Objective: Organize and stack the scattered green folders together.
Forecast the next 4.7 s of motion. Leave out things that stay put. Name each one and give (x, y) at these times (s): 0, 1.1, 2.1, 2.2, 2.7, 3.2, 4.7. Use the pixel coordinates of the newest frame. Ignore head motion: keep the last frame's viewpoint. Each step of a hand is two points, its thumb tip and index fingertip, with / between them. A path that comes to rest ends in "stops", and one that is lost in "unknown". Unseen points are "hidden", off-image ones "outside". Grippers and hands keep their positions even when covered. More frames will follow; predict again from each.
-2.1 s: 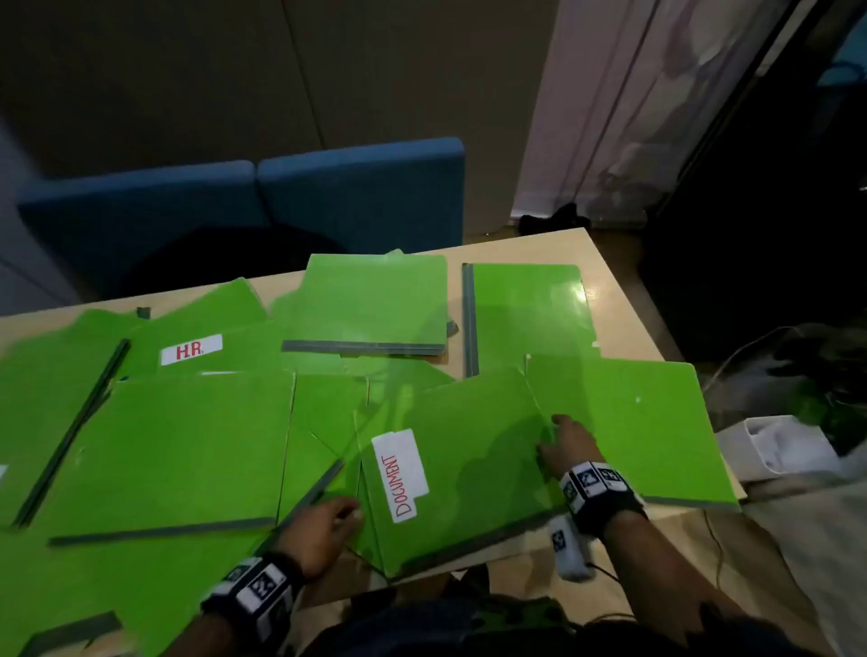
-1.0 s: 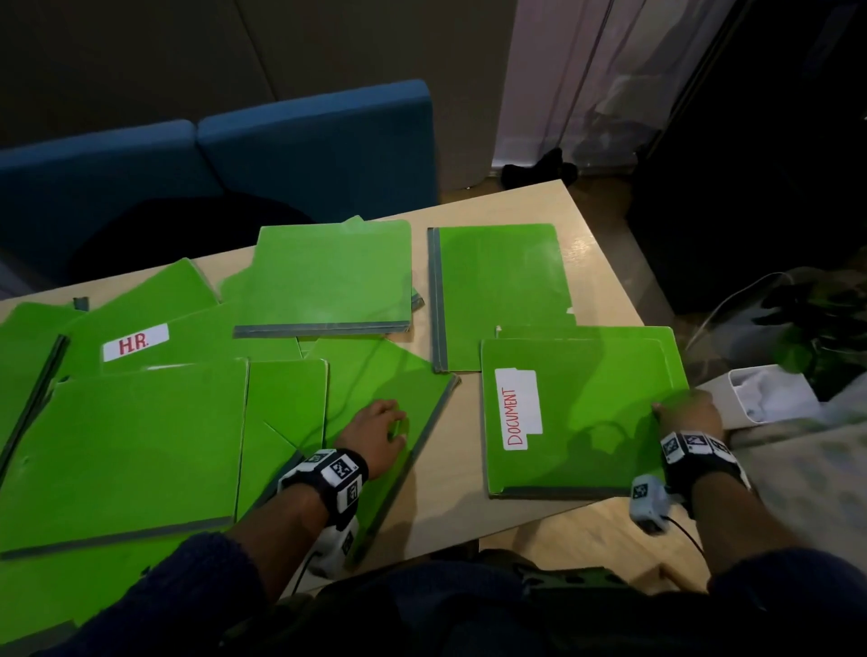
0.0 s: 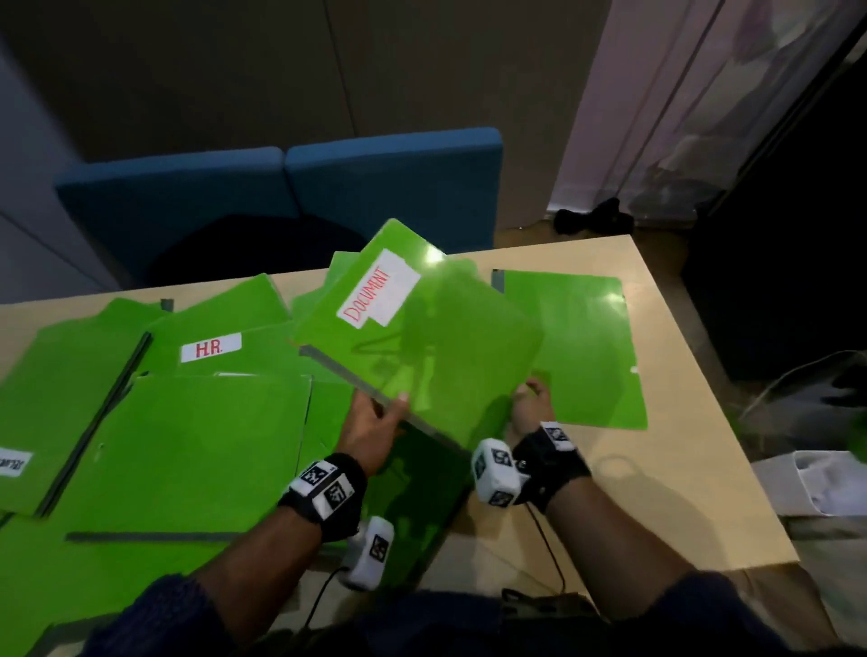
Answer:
green folder labeled DOCUMENT: (423, 336) (291, 408) (291, 408) (291, 410) (290, 413) (291, 411) hidden
pale green folder with grey spine: (339, 278) (416, 341) (516, 362) (510, 362) (466, 366) (448, 348) (204, 440)
left hand: (409, 394)/(392, 393) (231, 439)/(208, 437) (229, 441)/(210, 439) (230, 443)/(213, 442) (230, 444)/(208, 441) (231, 446)/(207, 438) (125, 490)/(113, 479)
right hand: (518, 391)/(519, 379) (483, 359)/(513, 320) (567, 386)/(588, 409) (560, 384)/(575, 408) (527, 403)/(544, 424) (505, 374)/(517, 393) (334, 398)/(367, 362)

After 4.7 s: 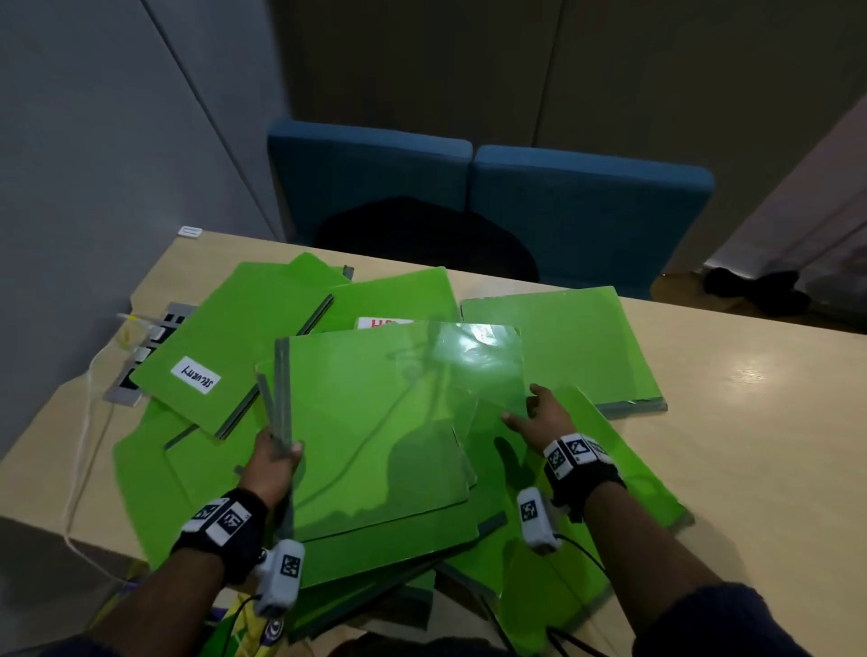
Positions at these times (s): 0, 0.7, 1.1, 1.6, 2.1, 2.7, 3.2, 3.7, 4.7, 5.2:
pale green folder with grey spine: (379, 423) (386, 442) (393, 431) (394, 431) (394, 433) (349, 438) hidden hidden hidden hidden
green folder with large HR label: (386, 322) (570, 367) hidden hidden hidden hidden hidden hidden hidden hidden
green folder with small H.R and blank labels: hidden (560, 457) (569, 455) (570, 453) (656, 441) (466, 426) (391, 450) (392, 451) (410, 432) (410, 429)
green folder labeled IT: (562, 345) (562, 345) (562, 345) (562, 345) (562, 345) (562, 345) (562, 345) (562, 345) (693, 426) (685, 428)
plain glossy green folder: hidden hidden hidden hidden hidden (591, 508) (591, 508) (583, 521) (641, 586) (654, 607)
left hand: (300, 444)/(288, 428) (311, 454)/(300, 435) (322, 443)/(311, 429) (322, 448)/(310, 432) (322, 449)/(310, 433) (317, 432)/(312, 430) (346, 462)/(303, 434) (344, 461)/(301, 434) (370, 440)/(331, 414) (373, 441)/(329, 411)
right hand: (501, 420)/(534, 391) (645, 450)/(659, 437) (614, 420)/(644, 388) (596, 445)/(628, 393) (744, 446)/(749, 434) (516, 440)/(553, 415) (500, 442)/(506, 406) (583, 465)/(592, 392) (646, 552)/(653, 491) (641, 524)/(653, 504)

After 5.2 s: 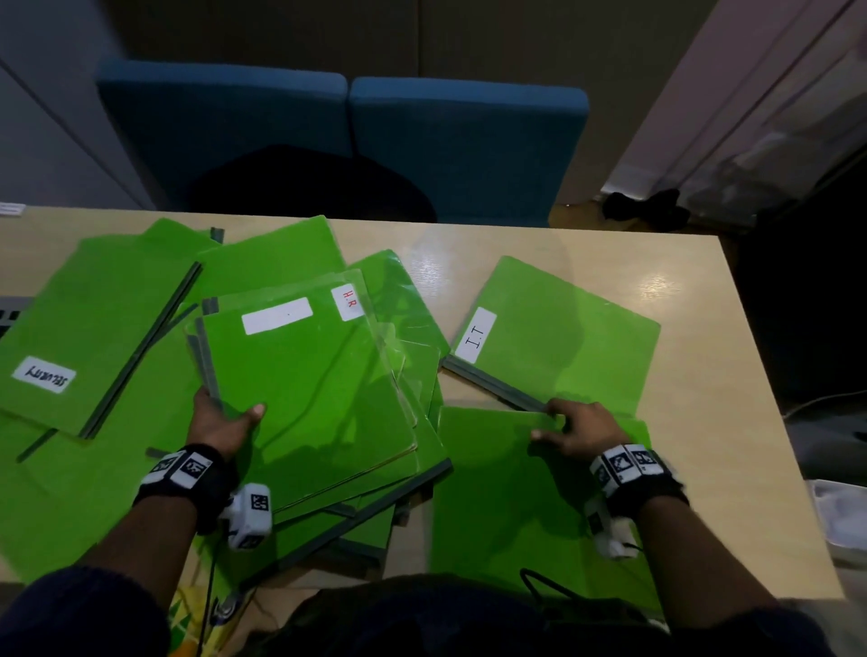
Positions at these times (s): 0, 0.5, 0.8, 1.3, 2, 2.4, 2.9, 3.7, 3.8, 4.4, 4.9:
green folder labeled IT: (558, 341) (558, 341) (558, 341) (558, 341) (526, 332) (533, 332) (483, 196) hidden hidden hidden hidden
plain glossy green folder: (535, 501) (571, 373) (549, 340) (535, 387) (544, 436) (545, 445) (573, 320) (296, 407) (295, 409) (154, 398) (186, 441)
plain green folder with dark spine: hidden hidden hidden hidden hidden hidden hidden hidden hidden (355, 394) (382, 419)
left hand: (264, 408)/(211, 387) (264, 407)/(217, 385) (263, 407)/(210, 384) (263, 407)/(213, 384) (262, 408)/(212, 388) (262, 409)/(208, 388) (259, 404)/(215, 390) (266, 418)/(203, 395) (265, 421)/(202, 396) (110, 441)/(79, 436) (141, 473)/(110, 456)
right hand: (524, 433)/(539, 415) (635, 308)/(643, 325) (584, 297)/(609, 278) (570, 363)/(599, 321) (578, 425)/(629, 405) (601, 408)/(612, 404) (649, 332)/(634, 327) (359, 386)/(398, 360) (352, 385)/(394, 361) (334, 399)/(348, 341) (409, 426)/(414, 345)

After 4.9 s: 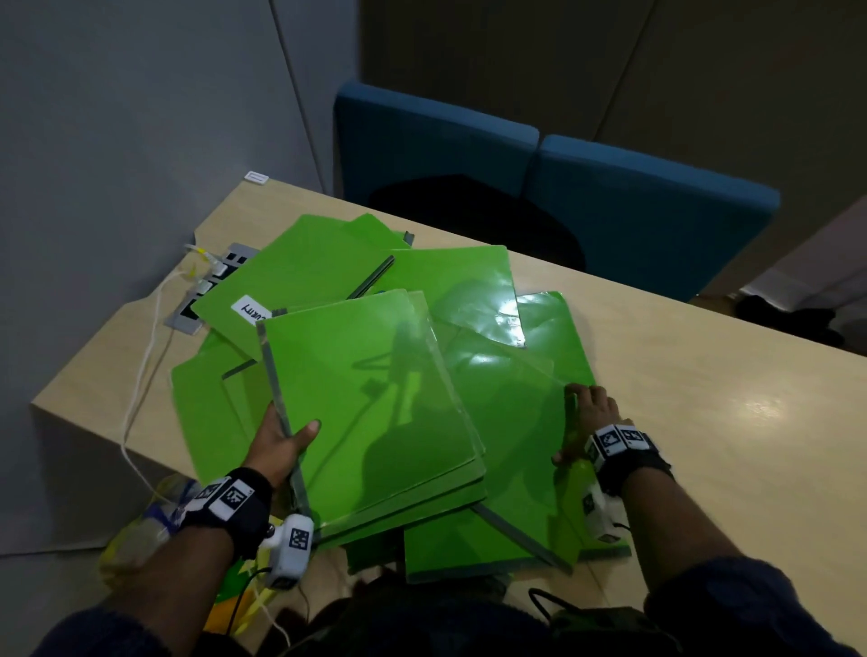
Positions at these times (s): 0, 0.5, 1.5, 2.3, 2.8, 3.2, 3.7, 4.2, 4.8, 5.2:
plain glossy green folder: (368, 406) (350, 384) (351, 400) hidden hidden hidden hidden hidden hidden hidden
plain green folder with dark spine: (522, 447) (599, 441) (602, 451) (430, 424) (381, 412) (356, 394) (363, 412) (405, 409) (413, 418) (364, 420)
plain green folder with dark spine: (467, 539) (467, 539) (505, 446) hidden hidden hidden hidden hidden hidden hidden
bunch of plain green folders: hidden hidden hidden (557, 406) (557, 406) (509, 429) (505, 439) (595, 449) (633, 403) (481, 406)
left hand: (316, 421)/(291, 397) (299, 397)/(274, 372) (296, 408)/(270, 376) (379, 409)/(360, 388) (330, 420)/(309, 386) (309, 407)/(277, 372) (310, 421)/(283, 389) (355, 413)/(337, 379) (364, 412)/(338, 383) (373, 406)/(344, 390)
right hand: (550, 463)/(568, 387) (662, 402)/(671, 413) (642, 405)/(651, 395) (491, 409)/(522, 396) (483, 444)/(513, 394) (529, 400)/(548, 361) (521, 412)/(545, 381) (657, 463)/(676, 449) (703, 425)/(702, 412) (540, 395)/(561, 358)

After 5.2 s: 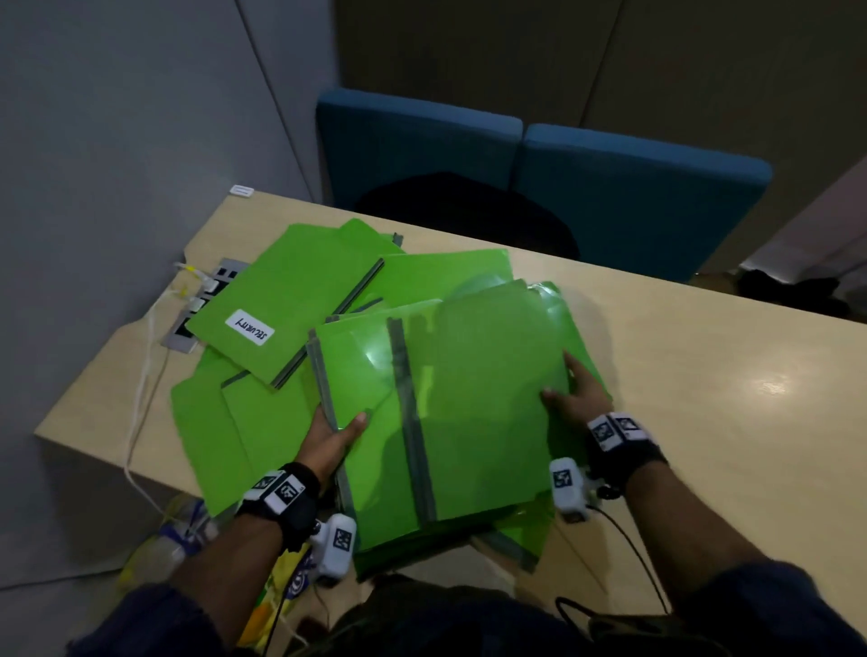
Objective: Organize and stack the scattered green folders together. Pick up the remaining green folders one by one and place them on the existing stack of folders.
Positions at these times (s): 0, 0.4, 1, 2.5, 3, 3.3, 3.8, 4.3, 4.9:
bunch of plain green folders: (481, 404) (407, 421) (353, 426) (285, 455) (344, 419) (338, 422) hidden hidden hidden
green folder with torn white label: (529, 458) (529, 458) (520, 432) (411, 416) (584, 373) (460, 403) (373, 432) (515, 452) (672, 465)
left hand: (371, 412)/(342, 398) (363, 422)/(334, 396) (303, 440)/(278, 431) (246, 474)/(229, 451) (300, 429)/(279, 407) (332, 424)/(312, 403) (353, 449)/(311, 412) (457, 442)/(408, 381) (447, 389)/(437, 356)
right hand: (539, 388)/(558, 350) (477, 408)/(505, 375) (558, 399)/(575, 374) (506, 366)/(516, 355) (696, 338)/(694, 331) (551, 379)/(560, 356) (460, 406)/(477, 382) (553, 398)/(562, 393) (714, 437)/(709, 444)

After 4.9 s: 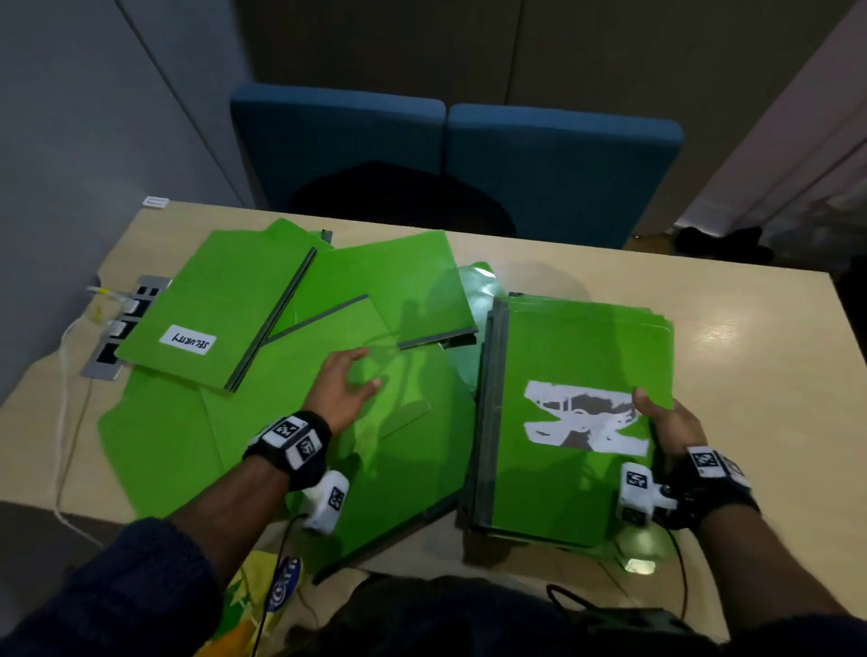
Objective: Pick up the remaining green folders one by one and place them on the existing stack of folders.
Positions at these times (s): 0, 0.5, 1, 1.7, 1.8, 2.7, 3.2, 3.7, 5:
green folder with torn white label: (576, 423) (546, 424) (551, 428) (551, 428) (549, 428) stops
green folder labeled SECURITY: (217, 309) (220, 315) (278, 361) (321, 381) (322, 380) (314, 396) (300, 336) (342, 415) (324, 431)
left hand: (381, 380)/(370, 349) (289, 398)/(238, 343) (258, 444)/(278, 386) (227, 398)/(193, 354) (235, 384)/(179, 375) (249, 378)/(212, 372) (238, 282)/(218, 247) (356, 344)/(368, 319) (334, 407)/(308, 352)
right hand: (637, 389)/(637, 397) (595, 386)/(604, 403) stops

